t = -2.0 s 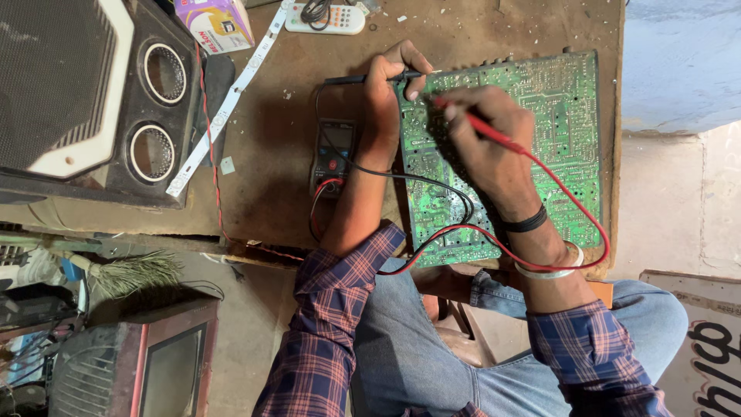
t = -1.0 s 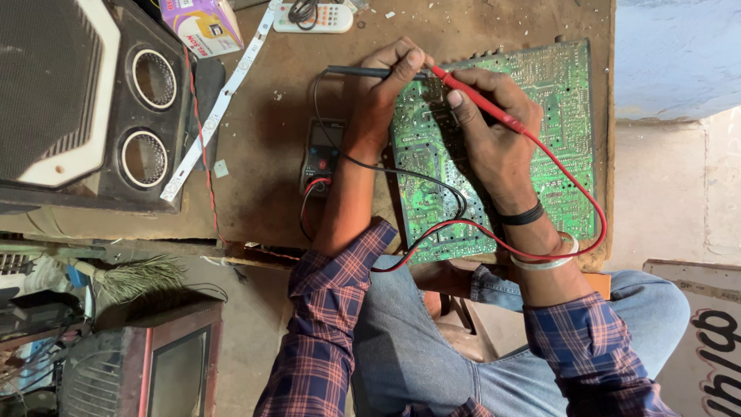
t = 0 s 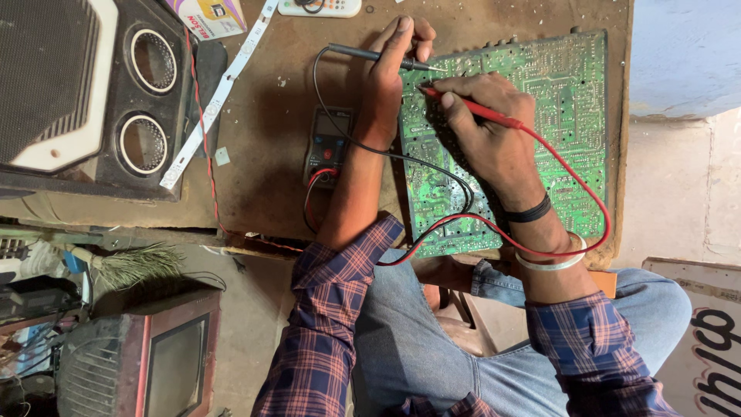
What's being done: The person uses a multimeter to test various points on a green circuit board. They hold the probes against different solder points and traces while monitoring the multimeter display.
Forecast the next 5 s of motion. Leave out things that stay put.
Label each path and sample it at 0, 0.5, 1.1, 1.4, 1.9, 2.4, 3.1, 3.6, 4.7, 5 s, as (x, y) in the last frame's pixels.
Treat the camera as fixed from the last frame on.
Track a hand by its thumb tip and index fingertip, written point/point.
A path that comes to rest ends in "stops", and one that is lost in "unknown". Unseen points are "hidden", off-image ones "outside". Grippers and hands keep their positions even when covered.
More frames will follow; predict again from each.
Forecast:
red multimeter probe: (471, 107) (474, 105) (479, 104) (480, 103) (479, 104) (485, 114) (492, 112) (490, 114) (471, 122) (476, 117)
left hand: (402, 21)/(429, 40) (402, 20)/(426, 41) (401, 22)/(425, 43) (401, 21)/(425, 43) (400, 21)/(424, 44) (400, 21)/(424, 44) (401, 22)/(416, 52) stops
right hand: (447, 96)/(440, 86) (451, 96)/(443, 85) (458, 92)/(451, 84) (457, 91)/(447, 83) (454, 92)/(448, 84) (466, 106)/(453, 104) (472, 103)/(454, 102) (472, 101)/(455, 104) (449, 113)/(439, 109) (459, 104)/(446, 99)

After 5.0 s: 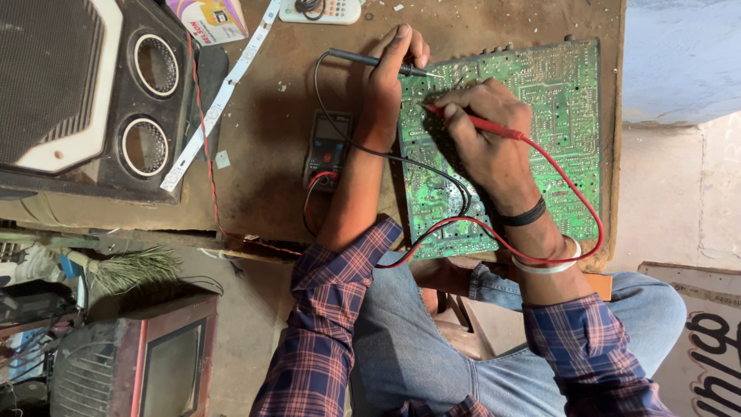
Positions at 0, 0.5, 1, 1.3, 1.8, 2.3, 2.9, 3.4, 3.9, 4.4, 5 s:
red multimeter probe: (474, 122) (465, 128) (462, 131) (466, 123) (463, 125) (464, 123) (499, 92) (494, 93) (497, 110) (467, 116) (469, 115)
left hand: (401, 30)/(414, 61) (402, 30)/(411, 58) (402, 30)/(413, 60) (400, 30)/(409, 60) (402, 30)/(410, 58) (404, 29)/(412, 60) (426, 49)/(437, 53) (433, 50)/(443, 55) (408, 33)/(411, 64) (402, 30)/(403, 63) (405, 32)/(403, 65)
right hand: (458, 109)/(444, 103) (442, 119)/(433, 112) (436, 121)/(429, 115) (445, 111)/(434, 104) (440, 116)/(430, 107) (440, 113)/(431, 104) (476, 82)/(489, 71) (467, 87)/(478, 72) (484, 108)/(468, 91) (449, 112)/(438, 98) (454, 112)/(441, 97)

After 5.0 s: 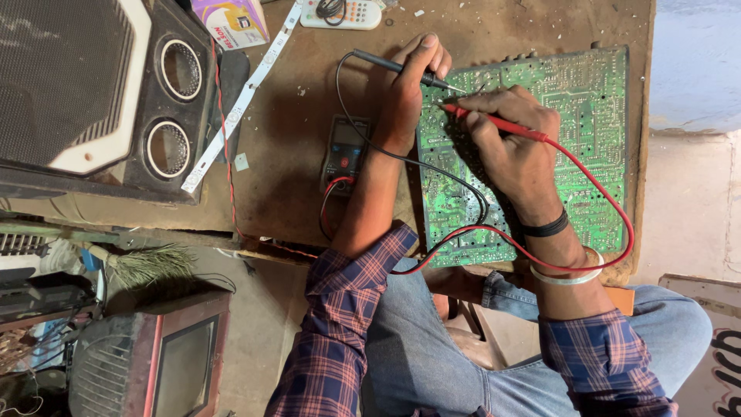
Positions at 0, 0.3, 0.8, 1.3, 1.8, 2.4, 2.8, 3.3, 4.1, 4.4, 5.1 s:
red multimeter probe: (493, 122) (490, 123) (489, 122) (488, 123) (493, 124) (494, 121) (491, 122) (500, 121) (517, 100) (533, 106) (504, 122)
left hand: (430, 37)/(427, 70) (430, 38)/(428, 68) (432, 39)/(428, 69) (432, 39)/(429, 69) (431, 39)/(428, 68) (428, 39)/(448, 38) (427, 36)/(450, 37) (425, 37)/(447, 42) (456, 56)/(466, 60) (445, 46)/(455, 59) (433, 43)/(438, 71)
right hand: (477, 118)/(465, 103) (475, 121)/(462, 105) (473, 118)/(460, 103) (472, 118)/(461, 104) (474, 119)/(462, 104) (479, 114)/(469, 103) (476, 115)/(466, 104) (486, 114)/(474, 106) (495, 96)/(503, 81) (514, 94)/(520, 91) (487, 113)/(475, 100)

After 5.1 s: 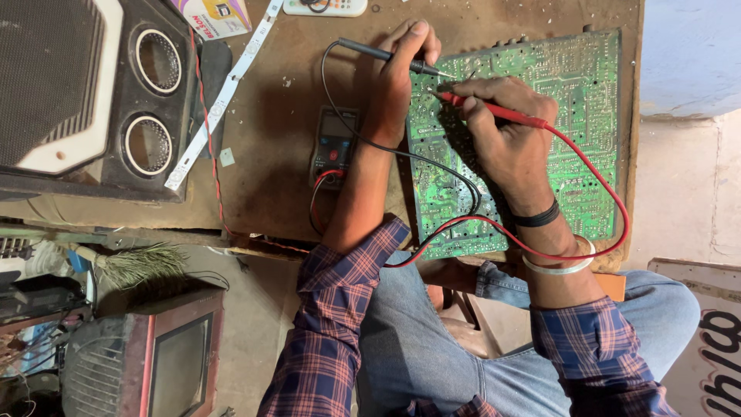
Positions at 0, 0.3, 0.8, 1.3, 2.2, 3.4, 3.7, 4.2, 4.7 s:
red multimeter probe: (492, 110) (487, 109) (484, 108) (481, 108) (488, 109) (484, 110) (495, 106) (508, 87) (508, 92)
left hand: (418, 29)/(424, 58) (425, 39)/(439, 21) (425, 38)/(440, 22) (422, 39)/(435, 24) (420, 41)/(435, 26) (422, 41)/(436, 27) (424, 41)/(436, 29) (437, 46)/(442, 51) (441, 43)/(448, 52)
right hand: (474, 101)/(462, 88) (470, 102)/(457, 88) (465, 102)/(456, 92) (464, 99)/(456, 91) (471, 98)/(458, 88) (466, 100)/(454, 90) (479, 95)/(469, 84) (487, 82)/(496, 70) (488, 87)/(496, 76)

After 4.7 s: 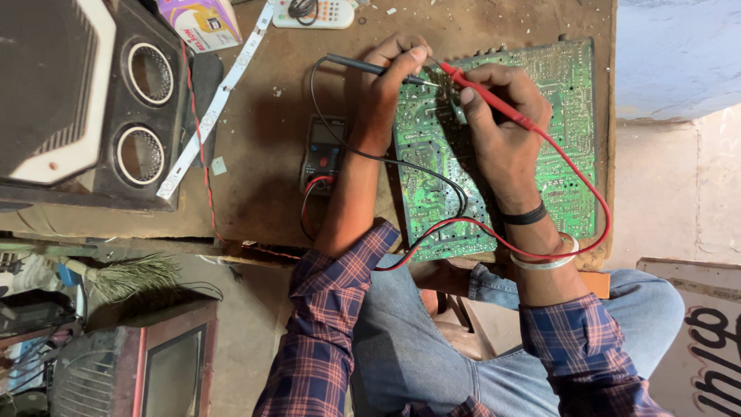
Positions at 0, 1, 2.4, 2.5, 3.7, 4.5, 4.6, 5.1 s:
red multimeter probe: (486, 96) (478, 112) (481, 112) (480, 114) (471, 121) (470, 122) (473, 118) (467, 123)
left hand: (420, 51)/(427, 59) (348, 28)/(407, 53) stops
right hand: (467, 92)/(474, 81) (464, 101)/(451, 95) (469, 105)/(448, 98) (468, 106)/(447, 102) (458, 113)/(436, 109) (455, 113)/(435, 111) (460, 108)/(440, 105) (452, 115)/(435, 111)

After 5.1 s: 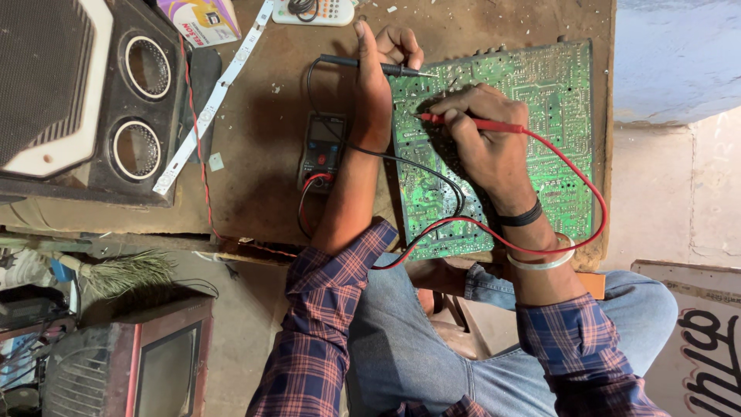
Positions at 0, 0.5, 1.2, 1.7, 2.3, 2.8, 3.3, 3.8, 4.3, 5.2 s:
red multimeter probe: (471, 123) (470, 123) (468, 121) (466, 117) (479, 106) (460, 108) (461, 106) (470, 104) (494, 110) (481, 112)
right hand: (457, 114)/(440, 110) (456, 113)/(441, 104) (456, 110)/(438, 102) (450, 105)/(436, 96) (463, 96)/(467, 88) (437, 107)/(441, 88) (439, 105)/(445, 87) (449, 97)/(456, 91) (526, 83)/(481, 74) (461, 100)/(460, 99)

